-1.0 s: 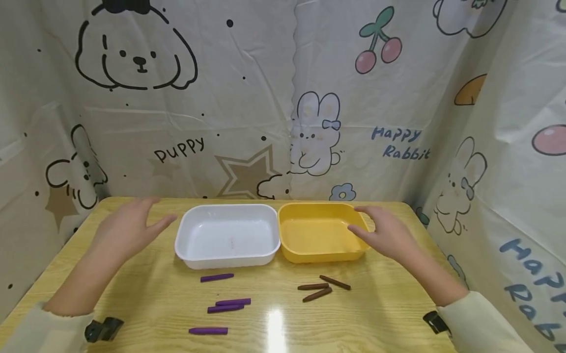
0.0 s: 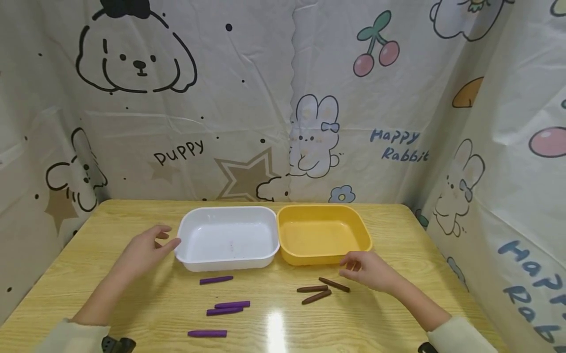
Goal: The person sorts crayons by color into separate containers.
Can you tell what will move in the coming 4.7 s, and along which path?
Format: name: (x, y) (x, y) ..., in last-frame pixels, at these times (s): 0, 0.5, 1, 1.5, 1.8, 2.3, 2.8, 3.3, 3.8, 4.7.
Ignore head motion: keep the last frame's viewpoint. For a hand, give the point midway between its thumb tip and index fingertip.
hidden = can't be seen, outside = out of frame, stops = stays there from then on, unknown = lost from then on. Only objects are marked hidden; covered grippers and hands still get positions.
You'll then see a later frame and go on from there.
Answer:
brown crayon: (334, 284) (334, 284) (333, 283) (333, 283) (333, 281) (328, 277) (318, 268) (309, 253) (301, 249) (287, 244)
right hand: (338, 267) (335, 277) (332, 282) (331, 282) (331, 279) (327, 276) (318, 267) (308, 255) (299, 251) (287, 246)

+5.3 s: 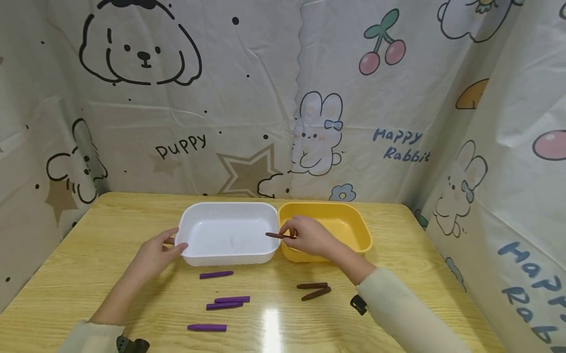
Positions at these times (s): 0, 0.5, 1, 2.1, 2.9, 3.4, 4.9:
brown crayon: (281, 236) (268, 235) (256, 238) (243, 243) stops
right hand: (282, 238) (270, 237) (258, 240) (244, 243) (244, 245) (246, 245) (260, 235)

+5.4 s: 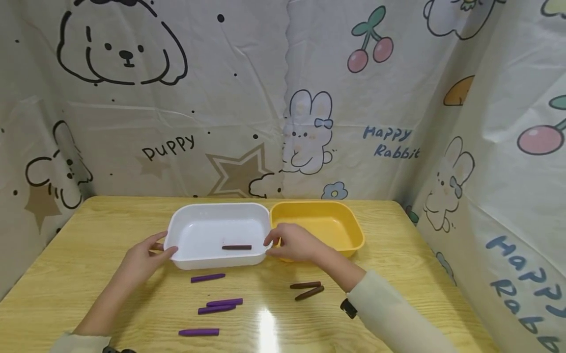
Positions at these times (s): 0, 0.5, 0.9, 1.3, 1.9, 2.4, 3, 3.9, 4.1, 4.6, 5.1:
brown crayon: (305, 285) (305, 285) (305, 285) (305, 285) (305, 285) (305, 285) (305, 284) (303, 277) (303, 274) (299, 265) (292, 254)
right hand: (267, 248) (285, 261) (299, 270) (307, 279) (309, 281) (308, 281) (305, 283) (303, 277) (302, 274) (300, 264) (294, 253)

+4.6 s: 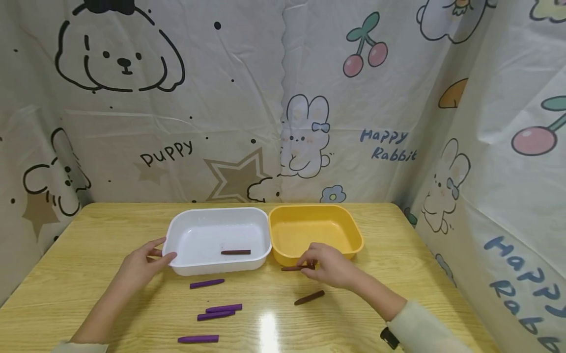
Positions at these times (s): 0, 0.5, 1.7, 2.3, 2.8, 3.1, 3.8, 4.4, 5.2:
brown crayon: (296, 268) (290, 256) (267, 241) (258, 238) (245, 242) (240, 241) (238, 243) stops
right hand: (299, 268) (292, 256) (269, 242) (261, 239) (249, 243) (244, 241) (241, 243) stops

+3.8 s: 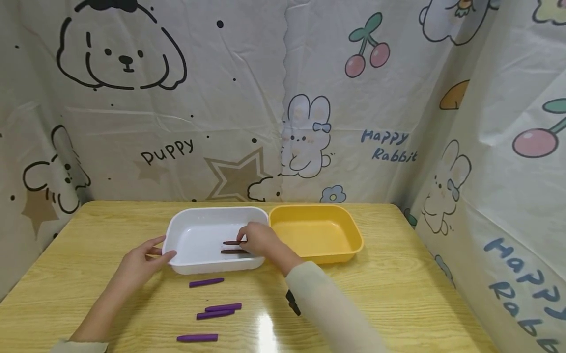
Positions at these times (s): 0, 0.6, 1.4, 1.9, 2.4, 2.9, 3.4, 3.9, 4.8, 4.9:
right hand: (241, 243) (241, 243) (239, 242) (236, 234) (246, 233) (258, 244) (273, 257) (287, 270) (305, 288) (305, 290)

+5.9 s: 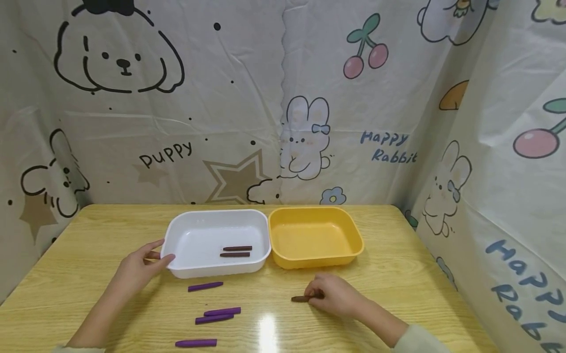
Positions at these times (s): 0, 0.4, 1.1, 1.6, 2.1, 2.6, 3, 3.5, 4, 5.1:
brown crayon: (307, 298) (303, 292) (299, 279) (295, 269) (292, 261) (287, 254) (282, 247) (274, 243) (267, 239) (249, 237)
right hand: (306, 297) (302, 291) (298, 279) (295, 269) (293, 262) (288, 255) (282, 249) (275, 245) (268, 241) (250, 238)

